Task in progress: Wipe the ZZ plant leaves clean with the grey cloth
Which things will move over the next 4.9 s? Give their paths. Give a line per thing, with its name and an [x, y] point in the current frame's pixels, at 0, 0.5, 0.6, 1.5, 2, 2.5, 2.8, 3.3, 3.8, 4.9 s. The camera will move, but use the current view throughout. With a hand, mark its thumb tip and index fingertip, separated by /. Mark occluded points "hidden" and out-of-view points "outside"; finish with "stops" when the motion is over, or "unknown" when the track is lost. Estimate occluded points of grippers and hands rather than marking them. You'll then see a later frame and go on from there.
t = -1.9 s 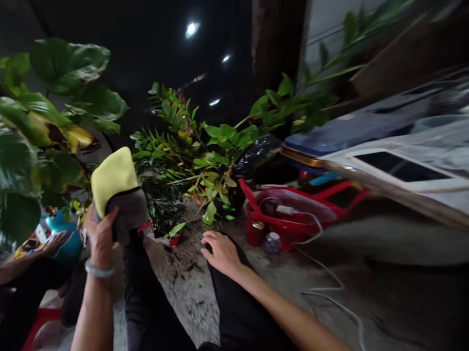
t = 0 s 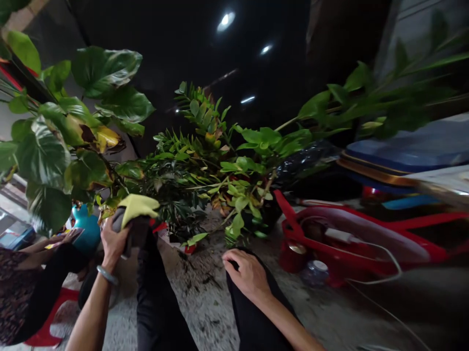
yellow and grey cloth: [136, 217] [161, 250] [156, 247] [159, 186] [165, 185] [167, 187] [179, 212] [184, 218] [180, 226] [184, 214]
left hand: [132, 224]/[123, 214] [152, 256]/[151, 240] [146, 254]/[144, 239] [157, 204]/[148, 193] [159, 203]/[152, 192] [159, 200]/[153, 187] [165, 217]/[161, 202] [169, 217]/[166, 203] [164, 221]/[164, 206] [166, 220]/[164, 204]
right hand: [227, 260]/[223, 264] [223, 234]/[224, 229] [218, 225]/[219, 222] [210, 229]/[213, 232] [209, 230]/[211, 232] [210, 231]/[212, 233] [211, 233]/[215, 235] [212, 233]/[215, 235] stops

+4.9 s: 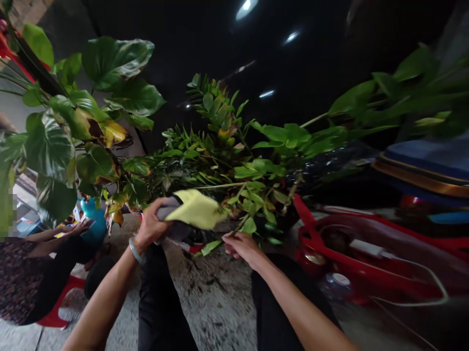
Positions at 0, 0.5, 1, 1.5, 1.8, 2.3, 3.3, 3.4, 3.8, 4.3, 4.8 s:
yellow and grey cloth: [191, 214] [168, 211] [149, 222] [170, 236] [166, 213] [185, 206] [179, 186] [187, 211] [184, 191] [182, 193] [177, 189]
left hand: [171, 219]/[170, 202] [154, 218]/[148, 205] [141, 225]/[135, 214] [156, 235]/[154, 221] [158, 220]/[152, 207] [177, 215]/[173, 201] [174, 203]/[164, 190] [180, 217]/[175, 202] [178, 206]/[168, 192] [176, 206]/[165, 192] [170, 201]/[157, 188]
right hand: [222, 237]/[222, 239] [222, 236]/[223, 239] [224, 237]/[224, 240] [223, 237]/[224, 241] [223, 238]/[223, 240] [222, 237]/[225, 240] [226, 243]/[230, 251] [223, 251]/[230, 261] [228, 235]/[229, 227] [229, 222]/[232, 225] [229, 224]/[229, 225]

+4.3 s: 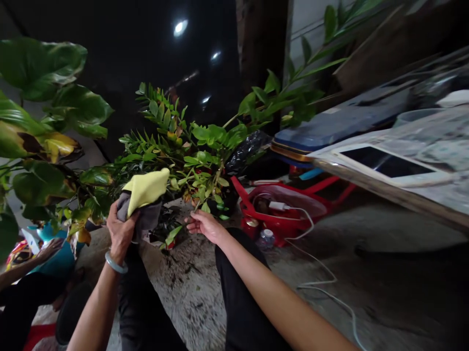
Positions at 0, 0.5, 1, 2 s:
yellow and grey cloth: [144, 198] [138, 194] [142, 203] [141, 233]
left hand: [139, 211]/[127, 200] [132, 208]/[119, 198] [134, 218]/[123, 205] [131, 238]/[121, 227]
right hand: [188, 214]/[191, 216] [189, 215]/[189, 217] [189, 223]/[192, 225] [190, 227]/[192, 225]

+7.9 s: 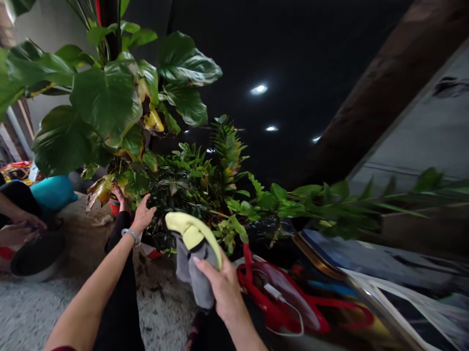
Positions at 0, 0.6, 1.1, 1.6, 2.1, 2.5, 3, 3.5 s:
yellow and grey cloth: [195, 253] [198, 214] [192, 210] [174, 206] [159, 207] [172, 219] [175, 203] [186, 206]
left hand: [155, 206]/[151, 197] [157, 217]/[157, 213] [152, 216]/[157, 216] [150, 223]/[163, 223] [152, 225]/[166, 228] [153, 227]/[165, 225] stops
right hand: [195, 254]/[197, 242] [193, 225]/[203, 210] [188, 221]/[198, 204] [179, 227]/[184, 203] [173, 229]/[169, 206] [180, 234]/[180, 211] [183, 223]/[186, 201] [189, 222]/[196, 206]

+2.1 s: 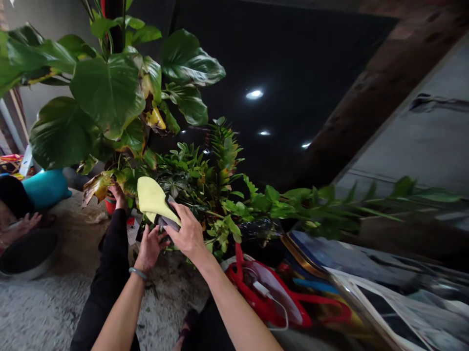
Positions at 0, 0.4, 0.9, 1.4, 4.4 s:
yellow and grey cloth: [158, 205] [171, 217] [174, 201] [184, 205] [166, 205]
right hand: [171, 227]/[168, 205] [178, 233]/[178, 210] [182, 222]/[185, 200] [187, 221]/[194, 205] [175, 224]/[175, 205]

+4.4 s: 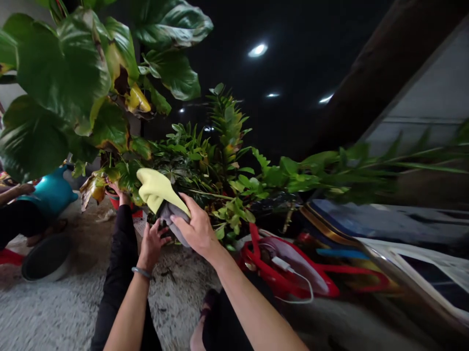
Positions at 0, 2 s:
yellow and grey cloth: [163, 200] [199, 228]
right hand: [175, 220]/[172, 198] [201, 238]/[202, 222]

